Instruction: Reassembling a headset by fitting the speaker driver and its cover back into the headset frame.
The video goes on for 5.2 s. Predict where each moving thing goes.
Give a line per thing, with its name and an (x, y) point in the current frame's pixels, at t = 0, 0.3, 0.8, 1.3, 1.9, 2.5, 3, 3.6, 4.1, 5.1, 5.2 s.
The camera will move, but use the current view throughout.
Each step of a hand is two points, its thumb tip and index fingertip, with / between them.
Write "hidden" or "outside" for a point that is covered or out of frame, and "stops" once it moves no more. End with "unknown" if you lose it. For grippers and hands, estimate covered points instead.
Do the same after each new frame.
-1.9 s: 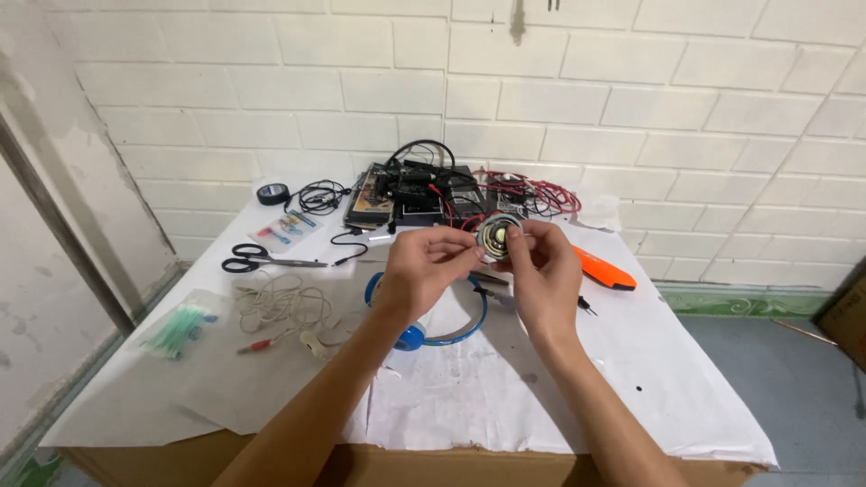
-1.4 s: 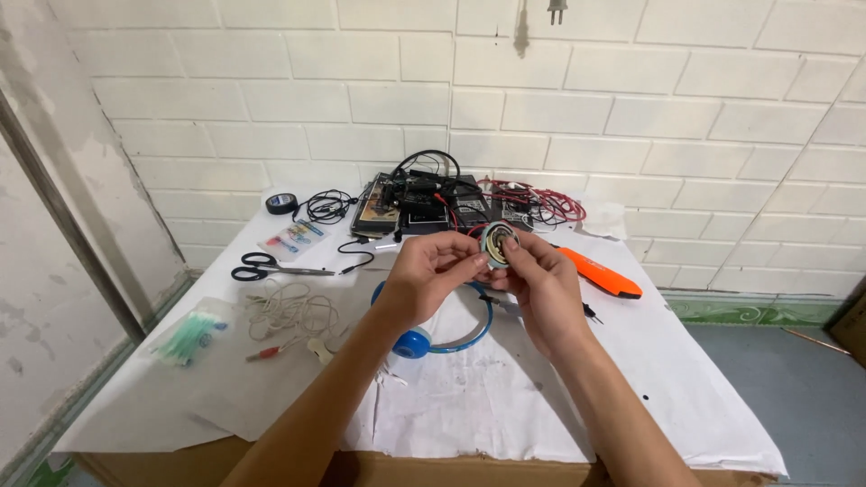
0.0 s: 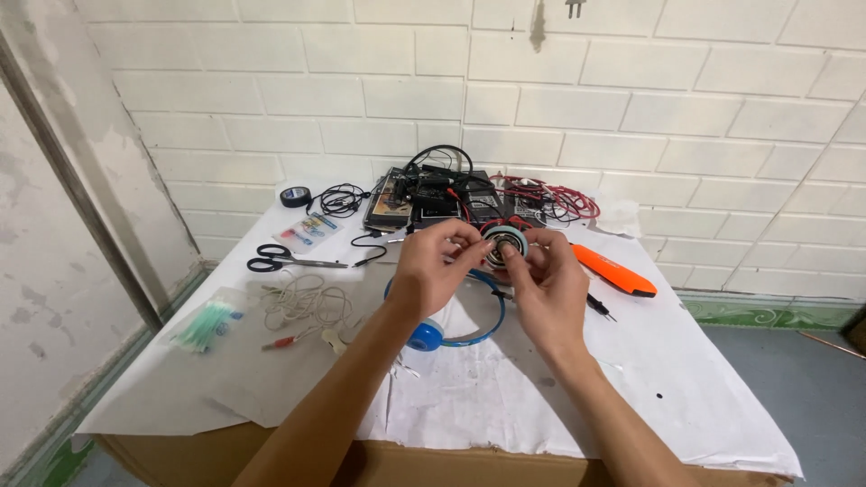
round speaker driver in pale blue cover: (505, 246) (510, 248) (514, 235) (498, 248) (508, 239) (513, 242) (491, 251) (473, 226) (447, 240) (409, 233) (406, 232)
left hand: (485, 248)/(483, 244) (484, 246)/(484, 249) (493, 256)/(497, 252) (473, 243)/(470, 249) (463, 234)/(450, 230) (451, 232)/(457, 229) (489, 279)/(495, 219) (475, 249)/(479, 206) (476, 265)/(470, 205) (391, 181)/(404, 228) (404, 183)/(408, 213)
right hand: (505, 252)/(516, 237) (511, 252)/(524, 240) (517, 243)/(515, 240) (496, 262)/(494, 257) (511, 251)/(500, 255) (515, 250)/(507, 261) (496, 260)/(489, 273) (537, 311)/(542, 296) (506, 277)/(490, 244) (492, 281)/(485, 233) (435, 281)/(426, 229)

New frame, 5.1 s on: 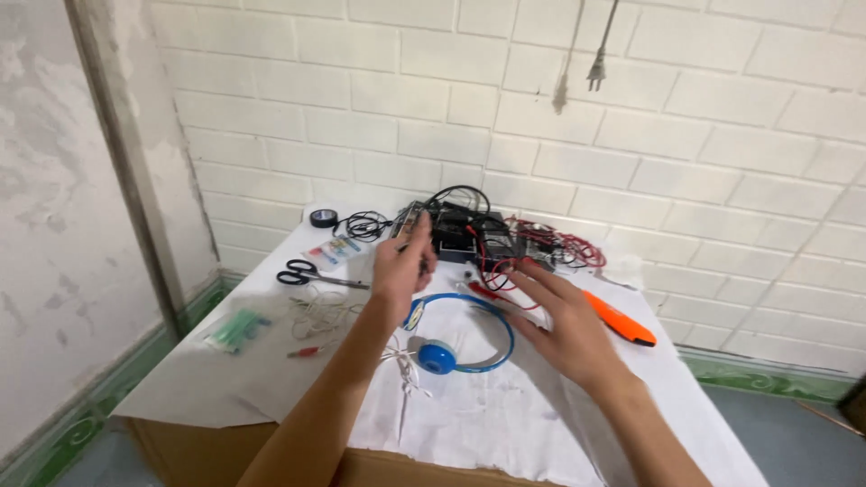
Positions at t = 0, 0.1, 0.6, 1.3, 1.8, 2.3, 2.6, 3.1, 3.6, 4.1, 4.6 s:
round speaker driver in pale blue cover: (439, 265) (435, 264) (477, 274) (502, 258) (476, 267) (444, 273) stops
blue headset frame: (459, 333) (459, 333) (459, 333) (458, 327) (458, 341) (445, 285) (432, 220) (467, 228) (455, 235) (459, 237) (460, 241)
pale blue earpiece cover: (438, 346) (438, 346) (438, 346) (427, 340) (424, 361) (402, 326) (441, 261) (476, 271) (468, 275) stops
left hand: (426, 217)/(432, 260) (436, 220)/(433, 245) (464, 238)/(450, 241) (435, 291)/(429, 288) (441, 298)/(436, 301) (409, 246)/(414, 252) (418, 245)/(414, 239) (485, 270)/(488, 245) (476, 289)/(478, 261) (482, 291)/(478, 266) (480, 289)/(479, 269)
right hand: (508, 316)/(505, 271) (457, 311)/(453, 262) (471, 282)/(475, 261) (504, 254)/(504, 247) (470, 279)/(487, 259) (453, 249)/(456, 236) (489, 244)/(469, 259) (491, 261)/(474, 269) (482, 265)/(470, 272) (484, 268)/(469, 266) (487, 267)/(469, 263)

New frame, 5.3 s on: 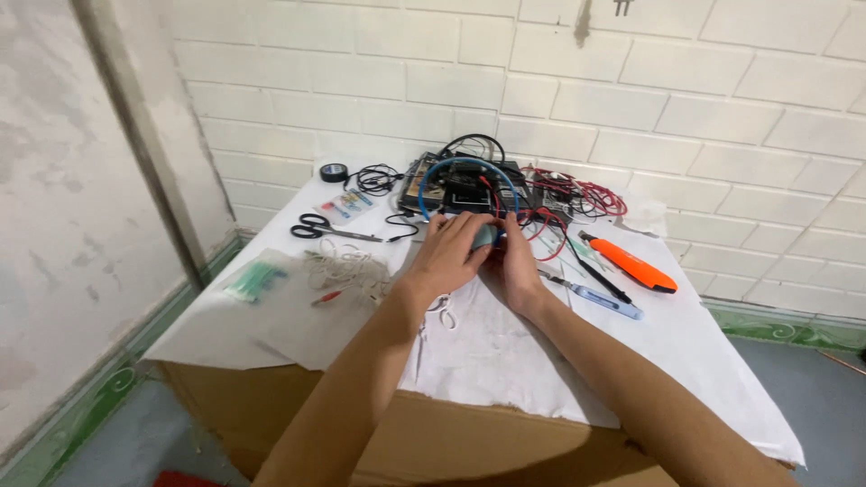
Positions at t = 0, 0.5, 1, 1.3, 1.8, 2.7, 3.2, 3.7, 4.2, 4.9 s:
blue headset frame: (468, 200) (474, 212) (479, 208) (477, 209) (482, 207) (529, 191) (527, 180) (476, 226) (444, 235) (444, 235)
pale blue earpiece cover: (484, 235) (484, 243) (497, 247) (499, 245) (499, 246) (521, 310) (517, 309) (516, 308) (534, 279) (527, 316)
round metal speaker driver: hidden hidden hidden hidden hidden hidden hidden hidden (530, 277) (532, 314)
left hand: (489, 248)/(495, 219) (484, 262)/(506, 225) (506, 271)/(504, 241) (512, 269)/(505, 229) (513, 266)/(510, 230) (547, 341)/(542, 296) (488, 216)/(467, 177) (446, 202)/(440, 207) (491, 228)/(487, 219) (539, 319)/(545, 286)
right hand: (508, 208)/(480, 220) (487, 209)/(490, 219) (511, 222)/(503, 254) (519, 221)/(513, 201) (519, 222)/(510, 217) (549, 215)/(529, 223) (532, 220)/(521, 224) (503, 325)/(506, 296) (533, 305)/(533, 266) (594, 337)/(587, 327)

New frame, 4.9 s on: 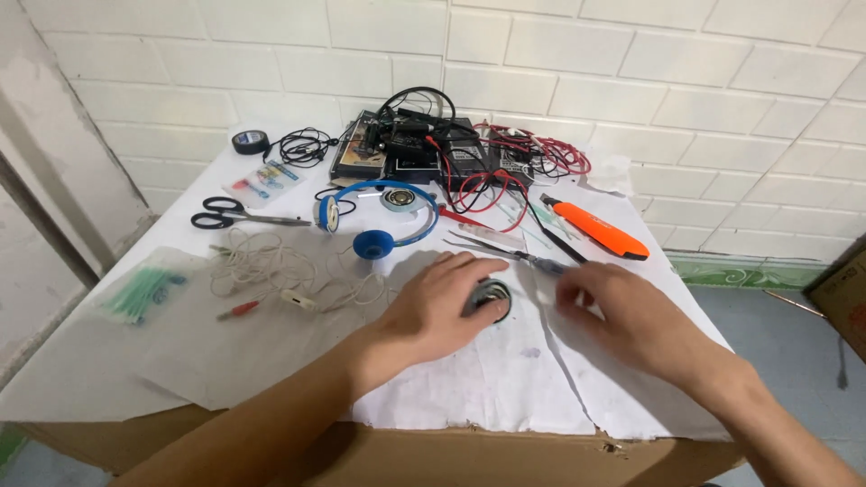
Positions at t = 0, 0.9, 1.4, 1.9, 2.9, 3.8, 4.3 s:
pale blue earpiece cover: (486, 300) (489, 304) (482, 290) (482, 259) (492, 275) (479, 253) (472, 262)
round metal speaker driver: (491, 300) (490, 302) (484, 291) (484, 259) (494, 273) (480, 252) (471, 261)
left hand: (499, 306)/(504, 265) (512, 329)/(505, 272) (485, 315)/(492, 245) (485, 278)/(471, 226) (477, 253)/(490, 272) (458, 240)/(483, 235) (462, 238)/(480, 221)
right hand: (563, 318)/(554, 305) (530, 265)/(519, 268) (555, 257)/(530, 262) (521, 285)/(514, 273) (506, 301)/(499, 295) (505, 267)/(499, 264) (497, 248)/(483, 273)

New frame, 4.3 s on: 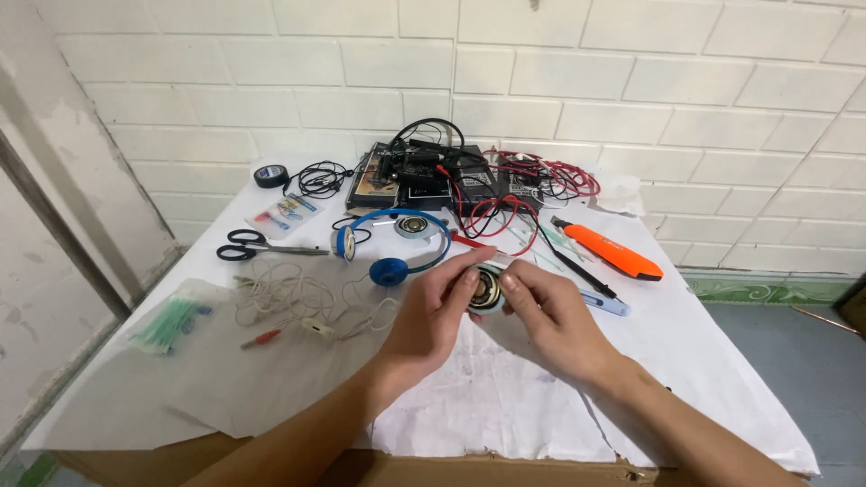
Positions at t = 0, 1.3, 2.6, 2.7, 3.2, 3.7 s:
pale blue earpiece cover: (484, 288) (485, 281) (503, 280) (504, 278) (493, 283) (499, 276)
round metal speaker driver: (483, 288) (484, 287) (473, 313) stops
left hand: (473, 267)/(490, 249) (500, 298)/(482, 259) (493, 290)/(490, 278) (491, 285)/(488, 275) (486, 281)/(489, 278) (485, 281)/(483, 277)
right hand: (508, 274)/(496, 298) (500, 279)/(489, 279) (507, 285)/(515, 262) (511, 280)/(522, 251) (496, 297)/(494, 285) (511, 281)/(504, 280)

